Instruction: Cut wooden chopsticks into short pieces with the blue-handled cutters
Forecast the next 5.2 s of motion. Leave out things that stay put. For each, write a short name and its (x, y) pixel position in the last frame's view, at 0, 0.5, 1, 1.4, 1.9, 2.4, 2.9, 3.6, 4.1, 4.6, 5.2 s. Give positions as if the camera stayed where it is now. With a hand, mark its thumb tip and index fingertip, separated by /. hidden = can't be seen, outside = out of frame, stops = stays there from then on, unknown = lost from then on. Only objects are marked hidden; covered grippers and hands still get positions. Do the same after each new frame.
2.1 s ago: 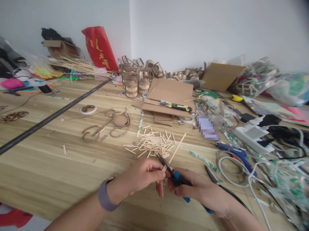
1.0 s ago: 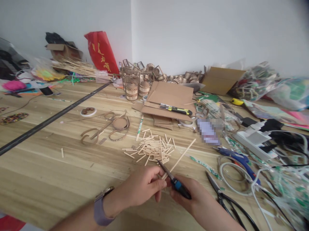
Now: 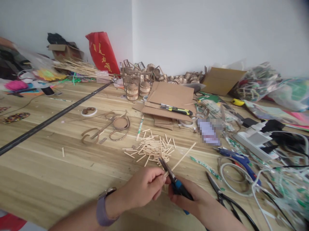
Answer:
blue-handled cutters: (177, 184) (177, 184) (177, 186) (195, 172) (178, 176) (175, 175) (172, 174) (190, 177) (174, 184) (181, 181) (178, 176)
wooden chopstick: (180, 161) (180, 161) (180, 161) (169, 145) (180, 172) (180, 173) (183, 172) (183, 173) (178, 176) (164, 160) (162, 156)
left hand: (169, 174)/(165, 190) (171, 174)/(164, 191) (171, 175)/(166, 192) (160, 162)/(161, 174) (159, 178)/(158, 185) (154, 179)/(157, 186) (155, 178)/(158, 186) (168, 168)/(165, 182) (172, 180)/(169, 193) (170, 168)/(168, 179) (167, 166)/(166, 176)
right hand: (172, 196)/(167, 191) (174, 197)/(169, 193) (171, 191)/(168, 193) (181, 172)/(180, 170) (171, 174)/(174, 178) (170, 174)/(173, 178) (169, 173)/(173, 177) (178, 176)/(178, 179) (173, 186)/(167, 174) (168, 179)/(172, 160) (166, 179)/(169, 171)

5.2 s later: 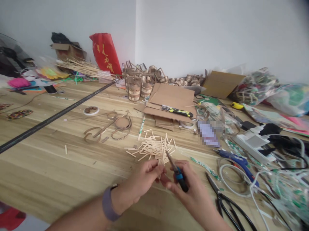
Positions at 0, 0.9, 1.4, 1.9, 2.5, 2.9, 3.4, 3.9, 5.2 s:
blue-handled cutters: (179, 176) (178, 179) hidden hidden (175, 181) (173, 177) (175, 178) (174, 177) (177, 169)
wooden chopstick: (164, 156) (167, 162) (170, 166) (170, 167) (171, 165) (169, 161) (171, 164) (169, 164) (173, 169)
left hand: (169, 165)/(167, 175) (170, 170)/(170, 181) (172, 174)/(168, 186) (171, 173)/(169, 185) (170, 173)/(166, 184) (166, 169)/(163, 180) (167, 169)/(166, 182) (169, 167)/(165, 179) (162, 174)/(162, 181)
right hand: (167, 178)/(170, 171) (175, 191)/(171, 190) unknown

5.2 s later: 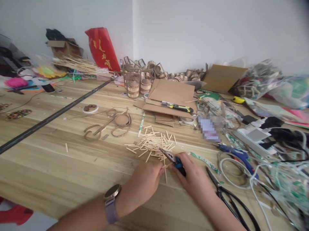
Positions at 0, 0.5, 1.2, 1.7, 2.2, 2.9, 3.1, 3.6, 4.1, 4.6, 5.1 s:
blue-handled cutters: (178, 164) (172, 165) (184, 171) (178, 174) (172, 173) (177, 166) (169, 171) (173, 165) (179, 168) (174, 169) (173, 170)
wooden chopstick: (173, 164) (171, 164) (176, 172) (167, 170) (159, 165) (154, 144) (164, 150) (158, 147) (160, 154) (165, 158) (167, 159)
left hand: (162, 169)/(162, 176) (156, 169)/(157, 176) (170, 162)/(165, 175) (175, 173)/(170, 184) (169, 159)/(168, 167) (158, 147)/(159, 157) (165, 156)/(169, 166) (161, 150)/(160, 160) (162, 154)/(161, 172) (168, 162)/(166, 180) (168, 162)/(166, 181)
right hand: (172, 163)/(172, 162) (168, 166)/(171, 166) (174, 169)/(172, 169) (172, 174)/(164, 156) (165, 171)/(167, 152) (172, 163)/(169, 173) (168, 166)/(162, 176) (175, 185)/(166, 171) (180, 181)/(173, 177) (179, 186)/(173, 183) (179, 188)/(174, 184)

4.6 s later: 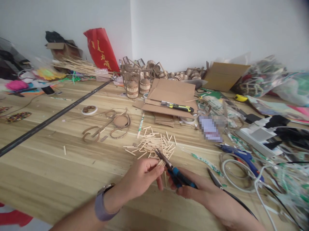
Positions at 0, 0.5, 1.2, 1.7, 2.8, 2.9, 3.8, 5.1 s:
blue-handled cutters: (174, 172) (173, 173) (172, 172) (171, 172) (171, 170) (173, 170) (172, 167) (177, 166)
wooden chopstick: (165, 160) (166, 162) (165, 160) (165, 160) (165, 158) (161, 153) (166, 170) (162, 177)
left hand: (167, 165)/(166, 183) (167, 165)/(166, 185) (164, 163)/(155, 180) (164, 162)/(163, 174) (162, 159)/(160, 171) (158, 155)/(157, 168) (155, 174)/(160, 180) (172, 169)/(169, 179)
right hand: (179, 190)/(173, 187) (179, 193)/(174, 188) (170, 182)/(169, 184) (176, 192)/(165, 181) (169, 185)/(166, 180) (173, 182)/(168, 176) (171, 170)/(169, 164) (168, 171)/(168, 163)

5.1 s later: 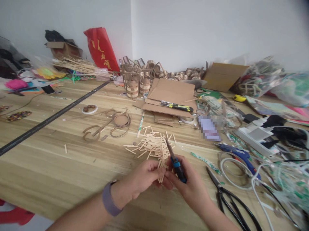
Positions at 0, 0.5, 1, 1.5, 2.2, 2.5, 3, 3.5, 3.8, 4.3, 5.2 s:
blue-handled cutters: (176, 164) (168, 151) (175, 146) (178, 153) (170, 164) (173, 161) (172, 163) (173, 161) (179, 170) (175, 171) (171, 173)
wooden chopstick: (163, 158) (163, 158) (169, 152) (171, 152) (147, 138) (150, 137) (147, 141) (150, 137) (158, 139) (162, 146) (167, 154)
short chopstick piece: hidden hidden (153, 152) (164, 173) (156, 162) (158, 161) (156, 163) (153, 159) (153, 163) (154, 168) (157, 175)
left hand: (171, 167)/(169, 177) (147, 148)/(148, 157) (153, 152)/(155, 155) (174, 175)/(174, 189) (162, 156)/(169, 157) (162, 156)/(166, 158) (159, 153)/(160, 157) (158, 153)/(158, 161) (160, 157)/(158, 164) (163, 163)/(159, 169) (168, 171)/(163, 179)
right hand: (168, 169)/(167, 162) (165, 159)/(166, 153) (168, 152)/(166, 147) (169, 156)/(168, 155) (159, 167)/(159, 161) (160, 164)/(161, 159) (159, 166)/(163, 161) (165, 166)/(165, 163) (176, 178)/(174, 178) (174, 181)/(169, 180) (172, 185)/(162, 182)

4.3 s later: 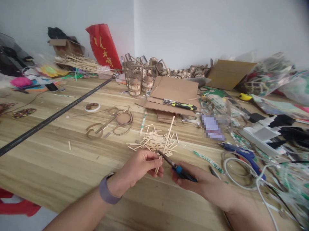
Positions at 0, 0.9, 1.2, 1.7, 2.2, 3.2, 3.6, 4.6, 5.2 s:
blue-handled cutters: (178, 169) (174, 171) (174, 172) (174, 170) (175, 172) (182, 169) (175, 167) (187, 167) (173, 175)
wooden chopstick: (166, 144) (171, 152) (172, 152) (173, 150) (173, 152) (181, 154) (182, 162) (187, 160) (181, 163)
short chopstick piece: (157, 166) (160, 173) (159, 173) (161, 166) (162, 166) (165, 168) (165, 169) (167, 171) (165, 171)
left hand: (166, 162)/(162, 167) (171, 169)/(166, 177) (170, 170)/(166, 176) (167, 167)/(164, 175) (169, 168)/(164, 176) (166, 167)/(166, 178) (164, 169)/(164, 177) (171, 169)/(167, 181) (177, 167)/(172, 177)
right hand: (177, 179)/(172, 178) (175, 183)/(164, 180) (176, 181)/(166, 181) (174, 181)/(165, 178) (175, 183)/(168, 180) (177, 168)/(174, 158) (172, 168)/(171, 163) (177, 167)/(177, 169) (171, 177)/(167, 174)

